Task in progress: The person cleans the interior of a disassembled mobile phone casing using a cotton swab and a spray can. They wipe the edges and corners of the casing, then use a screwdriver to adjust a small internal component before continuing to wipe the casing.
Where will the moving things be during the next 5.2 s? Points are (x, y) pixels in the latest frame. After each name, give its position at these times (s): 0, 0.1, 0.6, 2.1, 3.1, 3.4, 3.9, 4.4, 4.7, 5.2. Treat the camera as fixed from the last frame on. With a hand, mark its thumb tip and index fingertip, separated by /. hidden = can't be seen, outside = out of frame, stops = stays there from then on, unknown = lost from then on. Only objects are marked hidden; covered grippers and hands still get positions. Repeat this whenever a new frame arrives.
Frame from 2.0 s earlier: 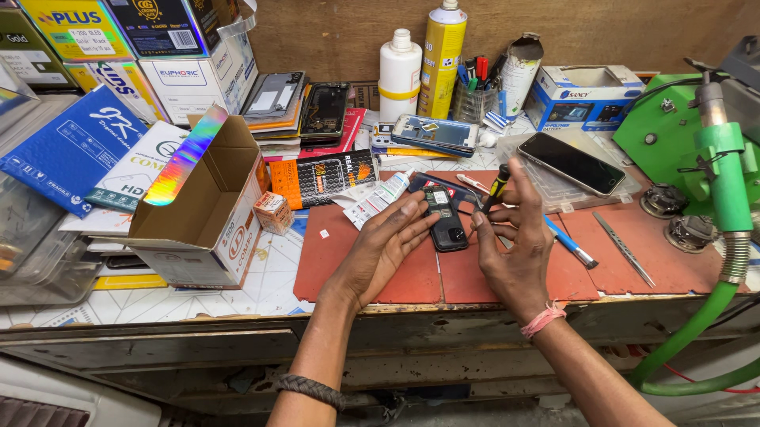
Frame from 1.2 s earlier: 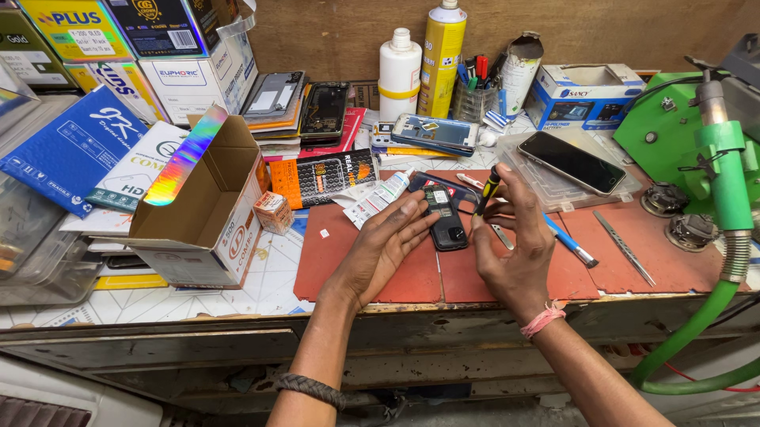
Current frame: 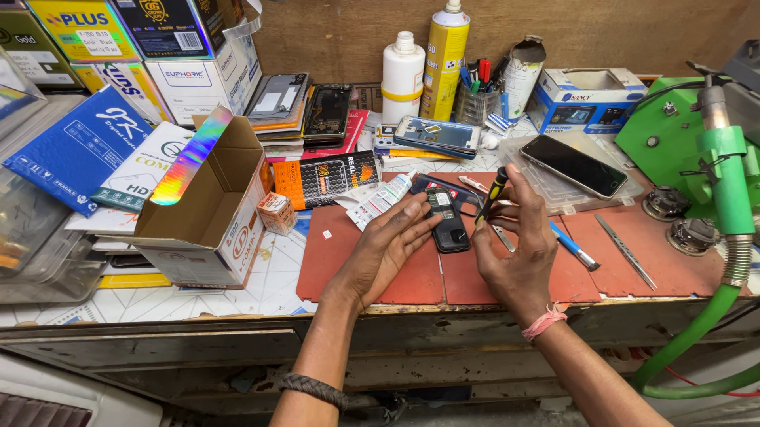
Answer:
small black phone body: (446, 222) (447, 222) (447, 221) (448, 221) (448, 221) (448, 221) (448, 221) (448, 221) (445, 214) (441, 206)
yellow and black screwdriver: (488, 202) (488, 203) (484, 203) (494, 210) (520, 207) (528, 208) (535, 210) (527, 203) stops
left hand: (409, 207)/(423, 200) (409, 207)/(423, 199) (408, 207)/(422, 199) (400, 203)/(415, 193) (402, 223)/(397, 215) (398, 233)/(392, 228) (398, 234)/(388, 227) (439, 234)/(419, 223) (477, 224)/(414, 211) (452, 213)/(431, 209)
right hand: (480, 225)/(512, 165) (471, 220)/(512, 169) (486, 221)/(515, 161) (498, 207)/(532, 176) (506, 205)/(532, 182) (519, 205)/(553, 180) (517, 207)/(538, 173) (504, 215)/(508, 194) (515, 224)/(512, 191) (514, 224)/(517, 199)

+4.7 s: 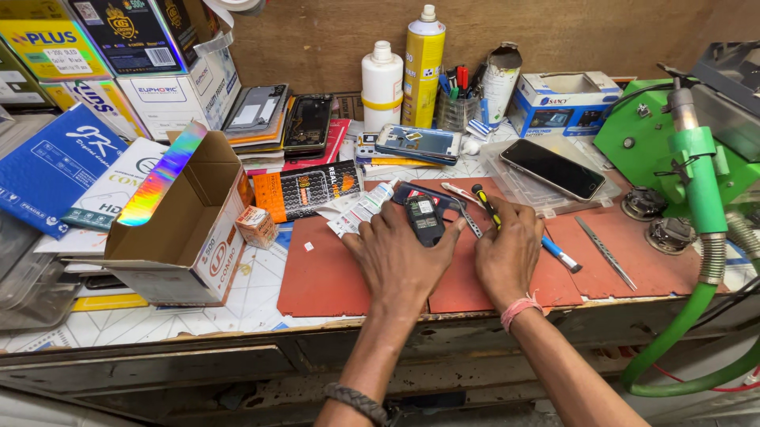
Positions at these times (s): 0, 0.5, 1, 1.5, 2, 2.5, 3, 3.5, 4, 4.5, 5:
small black phone body: (425, 222) (421, 214) (419, 204) (426, 207) (429, 209) (431, 210) (428, 209) (424, 206) (429, 208) (428, 221) (427, 214)
white and pink toothbrush: (469, 197) (469, 197) (469, 197) (487, 209) (490, 211) (497, 204) (536, 162) (548, 180) hidden (456, 183) (432, 211)
left hand: (456, 230)/(395, 220) (432, 220)/(412, 217) (426, 210)/(418, 204) (434, 216)/(422, 208) (437, 219)/(422, 215) (439, 221)/(423, 216) (435, 220)/(423, 215) (435, 218)/(418, 209) (439, 219)/(423, 213) (437, 222)/(425, 224) (426, 227)/(417, 225)
right hand: (495, 229)/(490, 196) (494, 228)/(495, 204) (498, 227)/(499, 215) (493, 225)/(490, 217) (494, 227)/(491, 216) (495, 223)/(494, 214) (521, 204)/(521, 211) (513, 213)/(517, 202) (511, 211)/(512, 201) (462, 217)/(451, 183) (455, 249)/(424, 217)

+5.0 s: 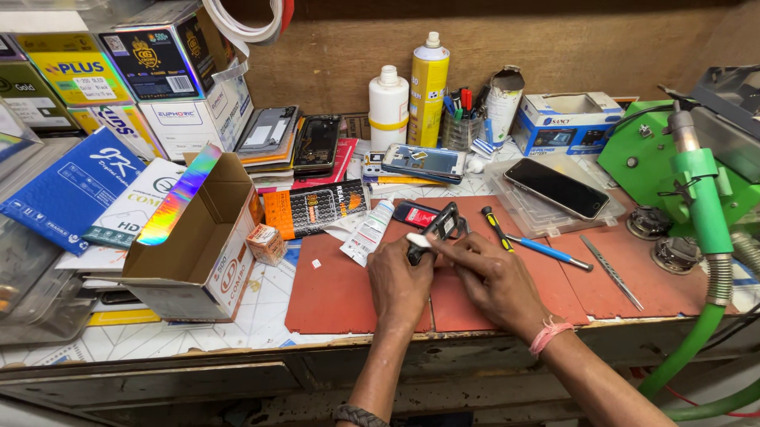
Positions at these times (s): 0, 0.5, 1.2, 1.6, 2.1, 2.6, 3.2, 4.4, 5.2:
small black phone body: (433, 232) (433, 232) (434, 233) (435, 234) (433, 235) (407, 220) (407, 223) (437, 229) (432, 230)
white and pink toothbrush: (443, 250) (443, 250) (455, 238) (449, 254) (453, 245) (496, 226) (476, 230) (440, 249) (466, 227)
left hand: (433, 245)/(424, 243) (432, 248)/(423, 246) (440, 241)/(433, 243) (436, 249)/(427, 242) (437, 249)/(430, 247) (416, 226)/(407, 232) (415, 230)/(401, 222) (431, 237)/(431, 231) (438, 230)/(433, 228)
right hand: (461, 268)/(431, 236) (457, 266)/(431, 235) (466, 253)/(445, 224) (457, 267)/(436, 240) (461, 259)/(442, 233) (495, 230)/(491, 206) (483, 238)/(472, 217) (454, 265)/(424, 234) (469, 238)/(461, 204)

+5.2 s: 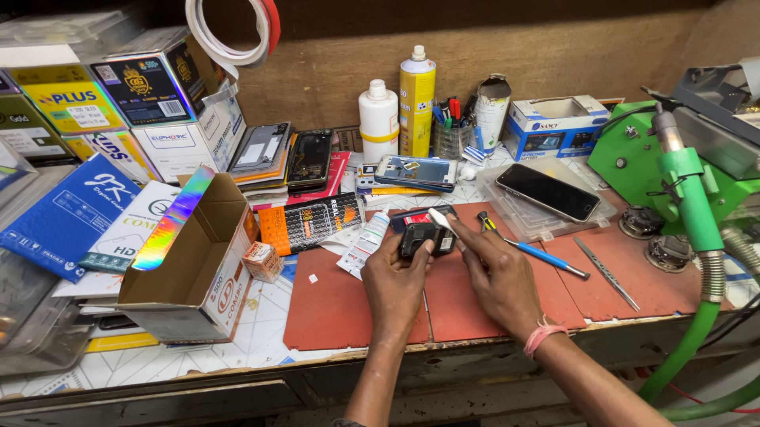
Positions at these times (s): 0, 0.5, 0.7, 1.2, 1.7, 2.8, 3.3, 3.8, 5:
small black phone body: (425, 241) (408, 234) (407, 233) (411, 236) (412, 232) (418, 237) (415, 244) stops
white and pink toothbrush: (458, 236) (448, 239) (439, 247) (446, 242) (446, 256) (481, 231) (453, 239) (437, 254) (442, 251)
left hand: (431, 241)/(426, 239) (416, 244)/(407, 219) (413, 244)/(406, 219) (416, 246)/(409, 222) (414, 245)/(409, 218) (421, 244)/(414, 226) (415, 242)/(407, 231) stops
right hand: (462, 247)/(452, 214) (463, 261)/(441, 223) (455, 268)/(428, 235) (462, 262)/(436, 228) (461, 270)/(424, 242) (477, 238)/(477, 214) (457, 253)/(447, 217) (452, 270)/(429, 235) (452, 264)/(438, 238)

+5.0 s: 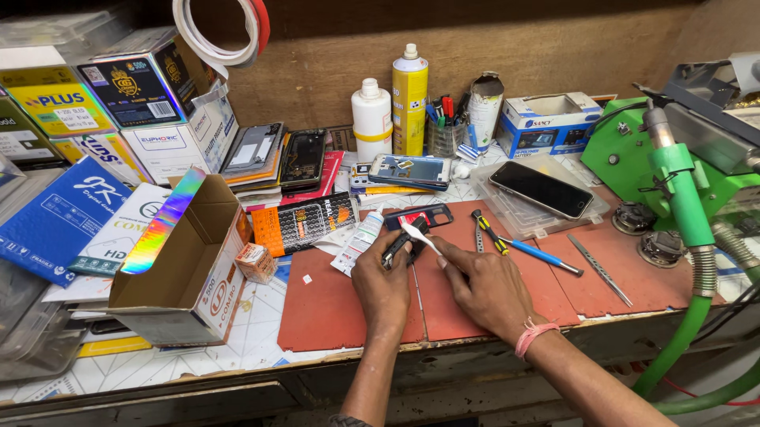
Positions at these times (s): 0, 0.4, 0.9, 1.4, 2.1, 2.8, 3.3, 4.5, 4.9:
small black phone body: (406, 242) (408, 244) (408, 244) (408, 241) (406, 247) (416, 243) (418, 242) (412, 243) (423, 253)
white and pink toothbrush: (437, 250) (449, 242) (450, 239) (430, 260) (441, 253) (454, 241) (454, 240) (448, 245) (445, 245)
left hand: (406, 245)/(400, 232) (407, 243)/(400, 235) (414, 253)/(400, 226) (411, 256)/(372, 216) (412, 254)/(375, 217) (410, 248)/(400, 232) (409, 241)/(407, 224) (404, 240)/(404, 225) (418, 245)/(417, 232)
right hand: (447, 263)/(432, 237) (454, 254)/(447, 232) (456, 255)/(450, 231) (443, 276)/(428, 250) (450, 267)/(440, 240) (457, 254)/(451, 227) (459, 253)/(450, 226) (454, 259)/(447, 232) (452, 261)/(445, 228)

